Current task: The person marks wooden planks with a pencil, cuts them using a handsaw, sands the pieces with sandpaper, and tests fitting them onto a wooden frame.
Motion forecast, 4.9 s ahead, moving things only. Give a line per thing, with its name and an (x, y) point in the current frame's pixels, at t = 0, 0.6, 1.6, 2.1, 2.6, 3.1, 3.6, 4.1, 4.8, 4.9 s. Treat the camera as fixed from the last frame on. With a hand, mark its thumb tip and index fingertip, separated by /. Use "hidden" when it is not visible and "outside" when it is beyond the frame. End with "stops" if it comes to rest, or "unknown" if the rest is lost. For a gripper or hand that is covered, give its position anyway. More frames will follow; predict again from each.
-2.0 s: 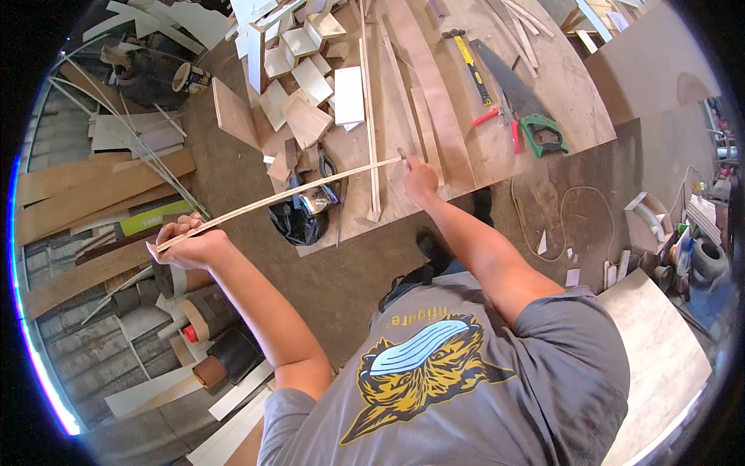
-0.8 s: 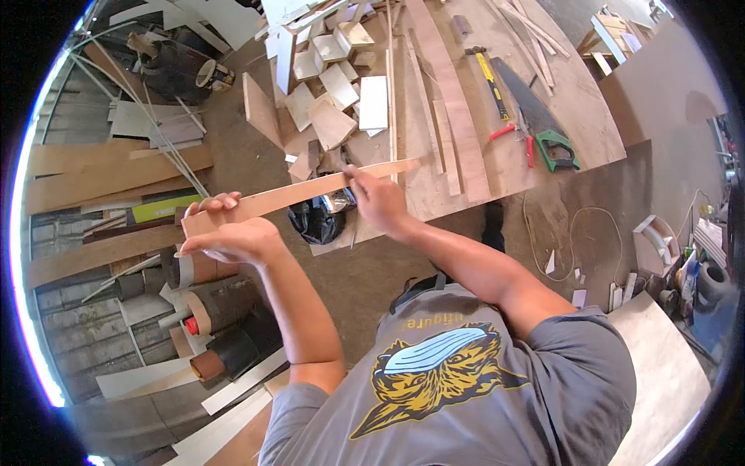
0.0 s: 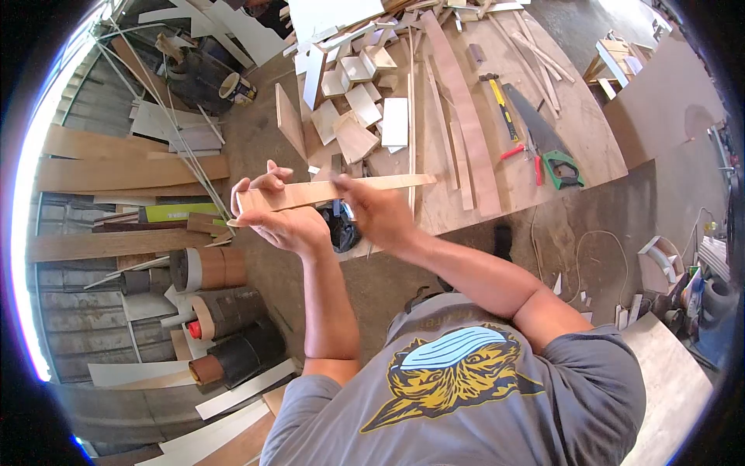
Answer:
narrow wooden strip with angled end: (326, 190) (342, 186) (349, 152) (397, 156) (443, 136) (449, 72) (482, 77) (490, 56) (475, 57) (471, 62)
long wide plywood plank: (464, 111) (464, 111) (464, 111) (461, 96) (474, 91) (453, 56) (481, 41) (483, 24) (468, 25) (461, 27)
bunch of thin wooden slats: (537, 58) (537, 58) (537, 58) (537, 58) (537, 58) (537, 58) (533, 52) (537, 55) (501, 25) (491, 32)
left hand: (235, 224)/(249, 173) (239, 222)/(255, 172) (368, 147)/(369, 141) (404, 162)/(411, 164) (467, 126)/(454, 132) (471, 75)/(456, 72) (501, 83)/(492, 81) (507, 62)/(502, 59) (496, 64)/(486, 60) (490, 69)/(481, 64)
right hand: (350, 192)/(341, 174) (419, 178)/(416, 174) (480, 156)/(481, 142) (479, 148)/(484, 148) (505, 140)/(504, 149) (516, 85)/(528, 74) (529, 70)/(546, 59) (543, 69)/(549, 69) (524, 38)/(520, 31) (516, 40)/(510, 33)

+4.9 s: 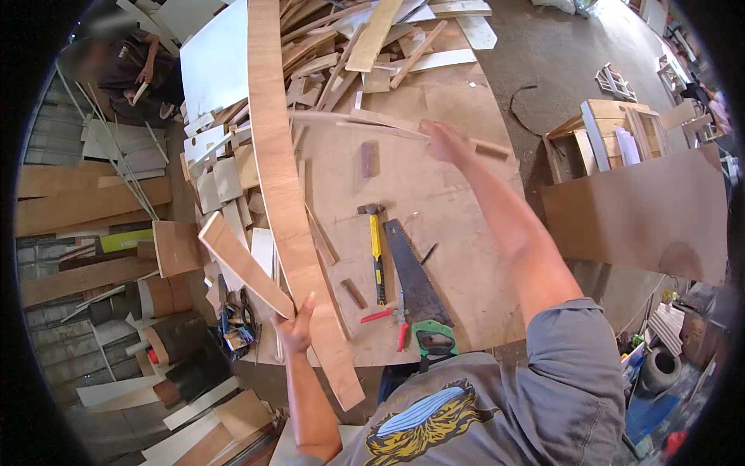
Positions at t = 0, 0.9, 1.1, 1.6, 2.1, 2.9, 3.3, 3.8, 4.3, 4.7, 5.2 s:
narrow wooden strip with angled end: (279, 301) (281, 297) (281, 296) (289, 298) (297, 298) (296, 346) (283, 371) (277, 382) (262, 389) (266, 396) (275, 404)
long wide plywood plank: (286, 210) (285, 197) (285, 197) (291, 195) (304, 209) (305, 286) (283, 328) (266, 340) (237, 347) (238, 352) (259, 366)
short wooden stick: (418, 54) (418, 54) (418, 54) (419, 51) (416, 86) (407, 88) stops
small flat brown sanding stick: (354, 294) (354, 294) (354, 294) (354, 294) (354, 294) (354, 294) (352, 292) (316, 272) (248, 250) (240, 229) (348, 248)
left hand: (310, 300)/(299, 292) (313, 296)/(307, 295) (314, 294)/(308, 293) (317, 294)/(312, 300) (324, 299)/(320, 290) (315, 349)/(315, 343) (298, 373)/(297, 371) (290, 386)/(291, 385) (271, 388)/(272, 385) (275, 393)/(278, 394) (288, 403)/(289, 402)
right hand: (431, 144)/(425, 130) (420, 122)/(404, 105) (412, 128)/(400, 112) (401, 80)/(397, 75) (381, 109)/(380, 105) (396, 221)/(399, 210) (352, 310)/(356, 305) (318, 293)/(322, 290) (249, 264)/(252, 261) (242, 243)/(246, 238) (333, 265)/(337, 255)

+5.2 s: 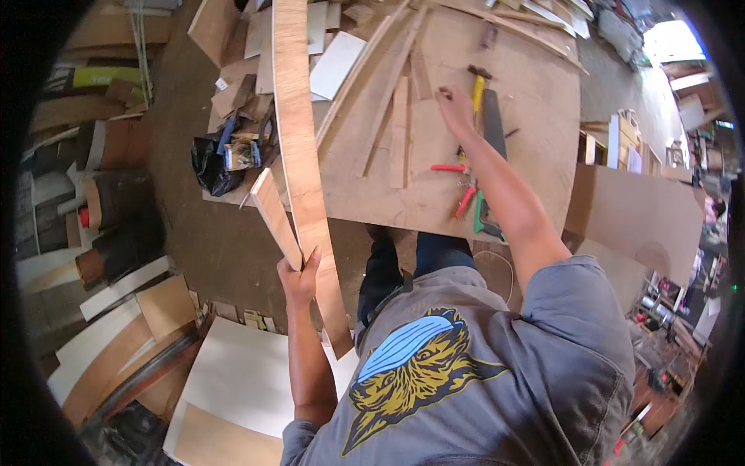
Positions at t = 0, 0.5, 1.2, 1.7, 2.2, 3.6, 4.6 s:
narrow wooden strip with angled end: (291, 253) (389, 240) (459, 252) (485, 260) (482, 247) (472, 228) (417, 192)
long wide plywood plank: (303, 175) (423, 171) (476, 190) (497, 210) (529, 211) (543, 181) (543, 181)
handsaw with green handle: (494, 146) (494, 146) (509, 182) (542, 193) (542, 193) (542, 193) (480, 158)
hammer with yellow and black handle: (477, 96) (477, 96) (477, 96) (477, 96) (477, 96) (477, 96) (454, 96)
left hand: (316, 252)/(316, 252) (404, 254)/(402, 252) (471, 263)/(463, 268) (497, 270)/(493, 264) (489, 240)/(481, 250) (492, 240)/(491, 223) (440, 218)/(442, 196)
right hand: (440, 94)/(442, 90) (482, 208)/(514, 191) (486, 216)/(512, 192) (522, 215)/(514, 209) (565, 205)/(565, 199) (540, 215)/(551, 209) (497, 227)/(494, 220)

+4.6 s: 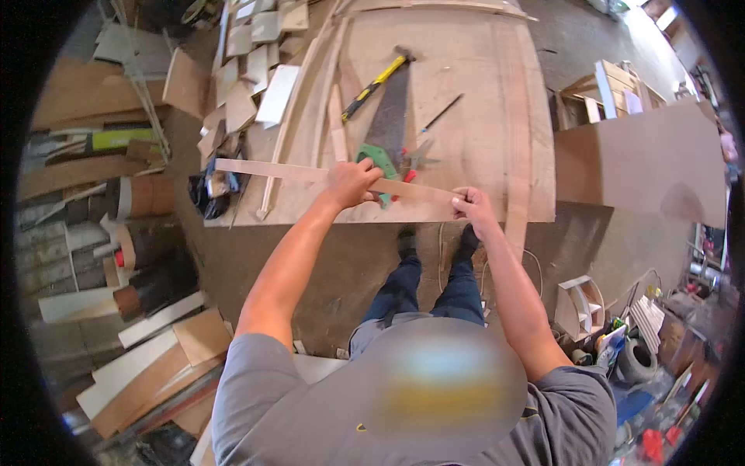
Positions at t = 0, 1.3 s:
narrow wooden strip with angled end: (349, 181) (523, 109)
handsaw with green handle: (387, 128) (427, 118)
hammer with yellow and black handle: (375, 85) (426, 67)
left hand: (377, 200)/(374, 179) (523, 162)/(513, 142)
right hand: (453, 200)/(451, 194) (522, 195)/(534, 171)

